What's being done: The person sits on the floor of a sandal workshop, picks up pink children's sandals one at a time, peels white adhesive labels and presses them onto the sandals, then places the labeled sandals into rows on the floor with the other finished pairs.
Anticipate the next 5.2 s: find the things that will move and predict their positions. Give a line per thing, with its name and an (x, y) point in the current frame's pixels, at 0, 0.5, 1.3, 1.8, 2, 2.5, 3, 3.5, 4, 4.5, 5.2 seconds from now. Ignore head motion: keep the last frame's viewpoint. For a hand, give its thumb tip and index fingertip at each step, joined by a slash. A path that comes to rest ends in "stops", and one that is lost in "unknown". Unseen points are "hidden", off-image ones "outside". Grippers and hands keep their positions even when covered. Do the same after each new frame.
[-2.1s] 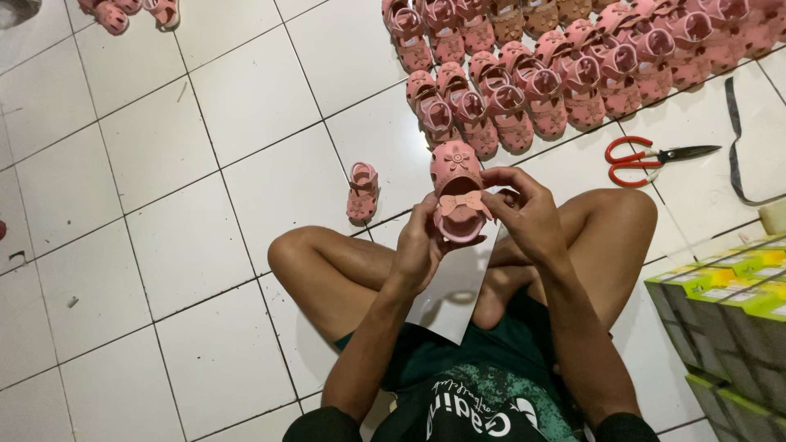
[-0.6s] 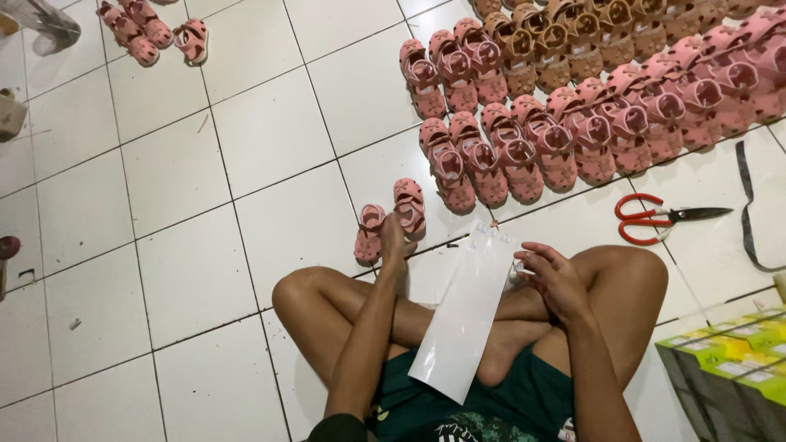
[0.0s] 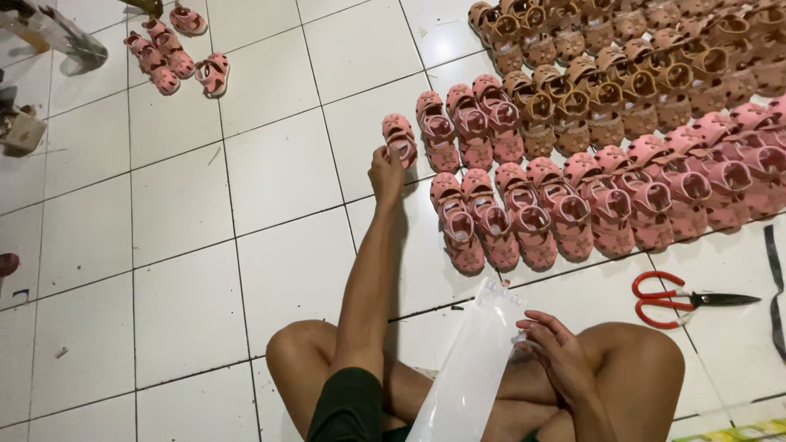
pink children's sandal: (373, 286) (373, 286) (458, 308) (446, 320) (442, 320) (463, 340) (423, 380) (425, 370) (471, 343) stops
white label backing sheet: (469, 366) (465, 366) outside stops
small white adhesive label: hidden hidden (474, 337) (483, 354) (506, 333) (510, 325) (509, 336) (509, 340) (499, 332) hidden hidden
left hand: (393, 150)/(389, 153) (346, 235)/(344, 237) (447, 303)/(441, 262) (450, 304)/(448, 277) (451, 310)/(446, 285) (472, 342)/(453, 283) (401, 345)/(495, 319) (404, 336)/(491, 318) (467, 349)/(458, 299) (469, 342)/(452, 302) (470, 342)/(457, 307)
right hand: (538, 325)/(527, 315) (518, 323)/(515, 308) (486, 320)/(489, 288) (493, 342)/(502, 311) (521, 332)/(524, 310) (524, 327)/(531, 302) (526, 338)/(532, 313) (544, 352)/(541, 323) (525, 341)/(531, 313) (497, 325)/(518, 304) (492, 327)/(512, 305)

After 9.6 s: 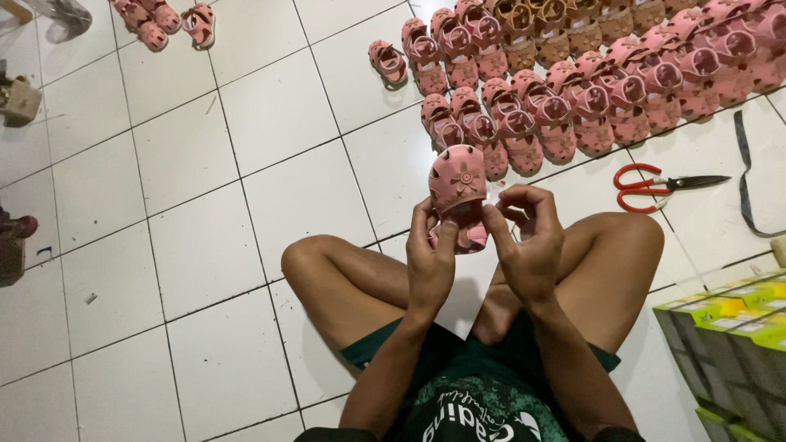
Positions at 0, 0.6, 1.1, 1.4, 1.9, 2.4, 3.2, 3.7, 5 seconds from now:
pink children's sandal: (458, 199) (457, 200) (458, 201) (457, 200) (461, 194) (478, 210) (462, 213) (470, 220) (422, 225)
left hand: (452, 218)/(446, 197) (454, 216)/(446, 209) (454, 214)/(450, 211) (456, 213)/(452, 210) (422, 201)/(450, 183) (448, 217)/(455, 191) (432, 214)/(453, 198) (429, 228)/(451, 211) (403, 234)/(401, 209)
right hand: (488, 209)/(504, 188) (469, 214)/(497, 193) (470, 209)/(499, 197) (475, 209)/(507, 194) (490, 192)/(495, 167) (480, 220)/(490, 173) (490, 197)/(479, 180) (494, 198)/(489, 180) (460, 208)/(449, 200)

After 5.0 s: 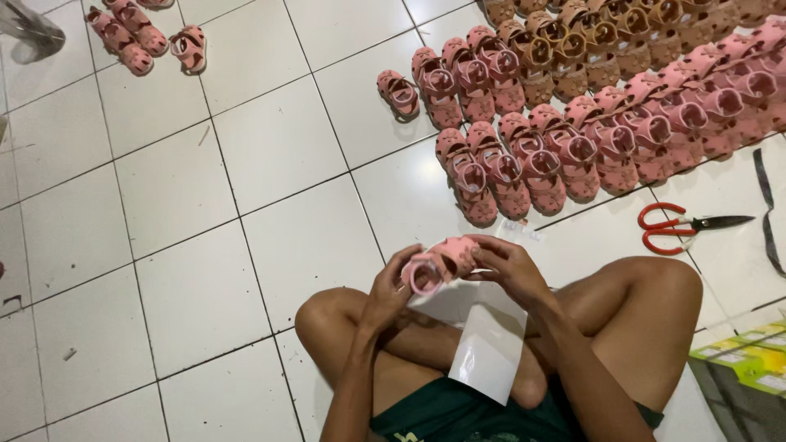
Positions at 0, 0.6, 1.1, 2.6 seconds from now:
pink children's sandal: (440, 265) (430, 134) (420, 131) (412, 136)
left hand: (421, 276)/(416, 248) (421, 351)/(430, 343) (419, 305)/(425, 299) (380, 101)/(384, 100)
right hand: (480, 248)/(466, 237) (441, 142)/(444, 141) (431, 135)/(428, 134) (412, 162)/(426, 138)

